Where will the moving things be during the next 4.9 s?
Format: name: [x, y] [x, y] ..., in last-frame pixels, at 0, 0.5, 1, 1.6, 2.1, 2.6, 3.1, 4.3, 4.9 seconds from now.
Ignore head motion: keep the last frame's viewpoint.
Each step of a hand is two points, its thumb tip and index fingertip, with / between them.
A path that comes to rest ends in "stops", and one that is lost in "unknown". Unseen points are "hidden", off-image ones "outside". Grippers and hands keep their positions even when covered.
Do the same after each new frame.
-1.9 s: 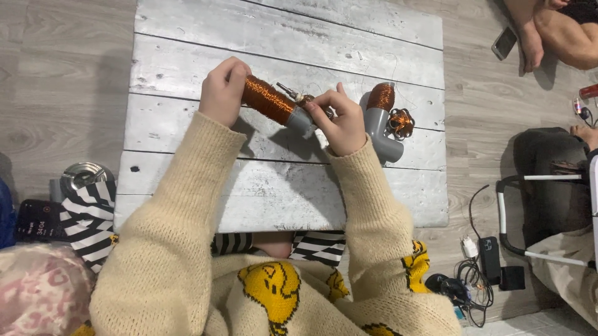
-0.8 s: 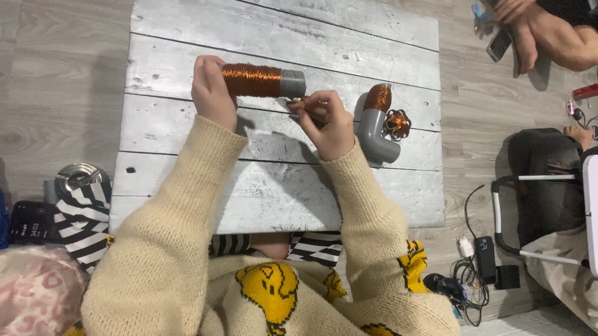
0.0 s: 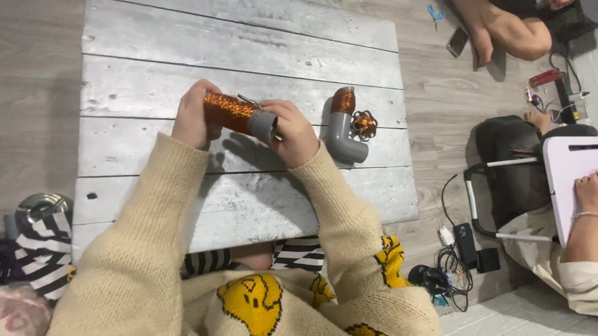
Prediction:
straight gray pipe wound with copper wire: [234, 114] [231, 130] [231, 127] [232, 140] [236, 151] [234, 155] [187, 132] [214, 130] [251, 179]
motor armature with copper windings and metal shaft: [268, 114] [265, 111] [276, 115] [281, 124] [274, 133] [274, 133] [273, 132] [273, 130] [284, 135]
left hand: [208, 85]/[221, 96] [217, 91]/[236, 105] [218, 92]/[233, 108] [222, 103]/[235, 119] [232, 111]/[244, 127] [235, 114]/[254, 130] [190, 84]/[231, 98] [216, 91]/[221, 70] [249, 128]/[275, 133]
right hand: [255, 124]/[259, 118] [251, 122]/[251, 120] [259, 116]/[266, 115] [260, 126]/[272, 123] [261, 118]/[267, 115] [259, 120]/[258, 114] [247, 143]/[249, 110] [248, 129]/[252, 93] [255, 135]/[243, 104]

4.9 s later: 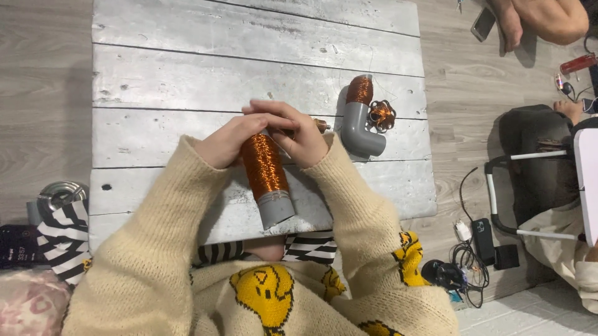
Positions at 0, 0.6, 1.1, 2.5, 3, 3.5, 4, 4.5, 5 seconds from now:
straight gray pipe wound with copper wire: [264, 173] [256, 162] [254, 124] [263, 118] [240, 92] [241, 99] [255, 117] [250, 114] [239, 99]
motor armature with copper windings and metal shaft: [299, 127] [296, 125] hidden [311, 126] [292, 122] [287, 125] [301, 119] [298, 121] [294, 122]
left hand: [263, 119]/[290, 125] [258, 108]/[279, 119] [232, 84]/[264, 84] [226, 85]/[242, 104] [186, 72]/[212, 77] [197, 72]/[224, 83] [224, 80]/[246, 98] [211, 78]/[230, 96] [191, 70]/[210, 83]
right hand: [268, 127]/[257, 94] [277, 119]/[285, 83] [272, 119]/[268, 109] [302, 100]/[304, 111] [285, 120]/[275, 113] [275, 118]/[269, 114] [282, 101]/[279, 100] [282, 105]/[286, 107] [278, 118]/[273, 113]

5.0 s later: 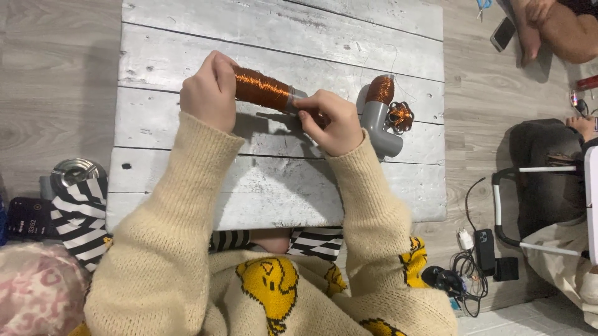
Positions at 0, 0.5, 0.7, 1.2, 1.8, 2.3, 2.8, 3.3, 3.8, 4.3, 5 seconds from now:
straight gray pipe wound with copper wire: [262, 91] [260, 83] [267, 92] [271, 100] [271, 111] [267, 111] [258, 81] [258, 76] [263, 94] [262, 96] [270, 99]
motor armature with copper windings and metal shaft: [316, 118] [307, 113] [305, 120] hidden hidden hidden [322, 119] [311, 114] [308, 125] [316, 135] [309, 139]
left hand: [218, 58]/[234, 72] [214, 57]/[240, 68] [225, 60]/[252, 75] [238, 69]/[255, 87] [247, 80]/[259, 98] [244, 81]/[249, 99] [216, 55]/[231, 69] [223, 55]/[243, 67] [236, 61]/[255, 77] [228, 64]/[243, 80] [234, 62]/[249, 79]
right hand: [301, 113]/[296, 107] [295, 113]/[290, 108] [303, 108]/[297, 98] [310, 104]/[314, 82] [298, 105]/[310, 111] [304, 112]/[312, 114] [306, 112]/[302, 88] [291, 106]/[307, 107] [309, 93]/[307, 90] [314, 99]/[314, 99] [310, 103]/[310, 103]

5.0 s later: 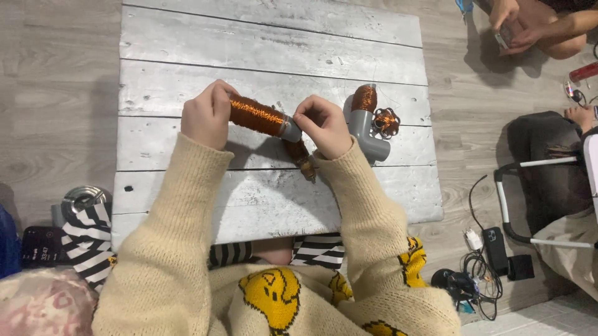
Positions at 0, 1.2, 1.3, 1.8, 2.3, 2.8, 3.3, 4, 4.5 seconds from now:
straight gray pipe wound with copper wire: [257, 117] [244, 96] [244, 97] [250, 107] [233, 100] [219, 99] [217, 91] [208, 85] [224, 91]
motor armature with copper windings and metal shaft: [296, 151] [286, 150] [285, 147] [257, 152] [265, 157] [270, 153] [263, 132] [279, 91] [272, 93]
left hand: [219, 86]/[236, 100] [193, 82]/[217, 88] [193, 81]/[218, 88] [215, 83]/[238, 94] [208, 81]/[227, 92] [200, 73]/[210, 96] [191, 70]/[206, 97] [186, 76]/[201, 81] [187, 77]/[210, 89]
right hand: [295, 117]/[294, 117] [289, 118]/[297, 98] [288, 117]/[298, 96] [277, 123]/[274, 118] [281, 122]/[282, 133] [277, 134]/[283, 139] [285, 123]/[290, 132] [295, 106]/[299, 83] [290, 112]/[281, 99]

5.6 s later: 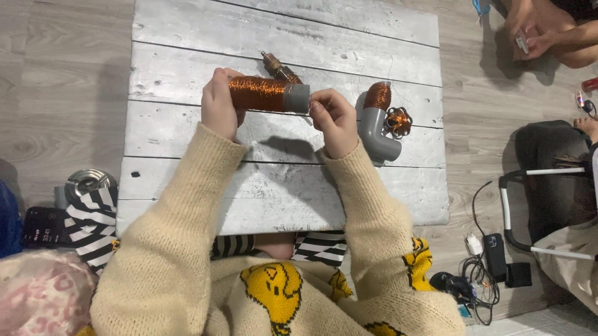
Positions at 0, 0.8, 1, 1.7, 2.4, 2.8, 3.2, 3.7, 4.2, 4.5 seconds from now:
left hand: [223, 69]/[249, 82] [215, 68]/[240, 78] [215, 67]/[240, 78] [219, 69]/[241, 79] [224, 74]/[245, 89] [229, 79]/[244, 94] [232, 80]/[240, 100] [239, 82]/[240, 106] [245, 86]/[241, 109] [250, 93]/[244, 114]
right hand: [315, 102]/[308, 101] [303, 120]/[296, 108] [305, 115]/[297, 110] [311, 109]/[305, 110] [309, 108]/[301, 104] [296, 108]/[292, 102] [297, 110]/[290, 104] [298, 115]/[292, 107] [295, 121]/[288, 112] [295, 125]/[292, 111]

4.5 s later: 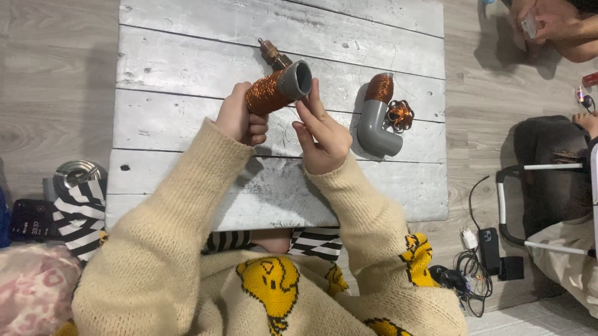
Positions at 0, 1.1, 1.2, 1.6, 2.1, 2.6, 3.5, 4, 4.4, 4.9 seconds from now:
straight gray pipe wound with copper wire: [274, 91] [271, 84] [271, 84] [269, 85] [270, 98] [280, 115] [256, 81] [252, 86] [273, 116] [256, 86]
left hand: [250, 84]/[244, 106] [228, 73]/[253, 89] [225, 71]/[253, 85] [225, 70]/[254, 83] [235, 69]/[261, 81] [247, 73]/[263, 90] [198, 55]/[229, 61] [205, 52]/[238, 66] [241, 74]/[254, 90] [212, 59]/[229, 68]
right hand: [298, 119]/[296, 105] [293, 114]/[295, 97] [291, 117]/[297, 98] [290, 119]/[283, 114] [315, 107]/[307, 109] [322, 90]/[315, 84] [284, 127]/[269, 114] [292, 106]/[295, 92] [303, 102]/[308, 89] [291, 114]/[296, 102]

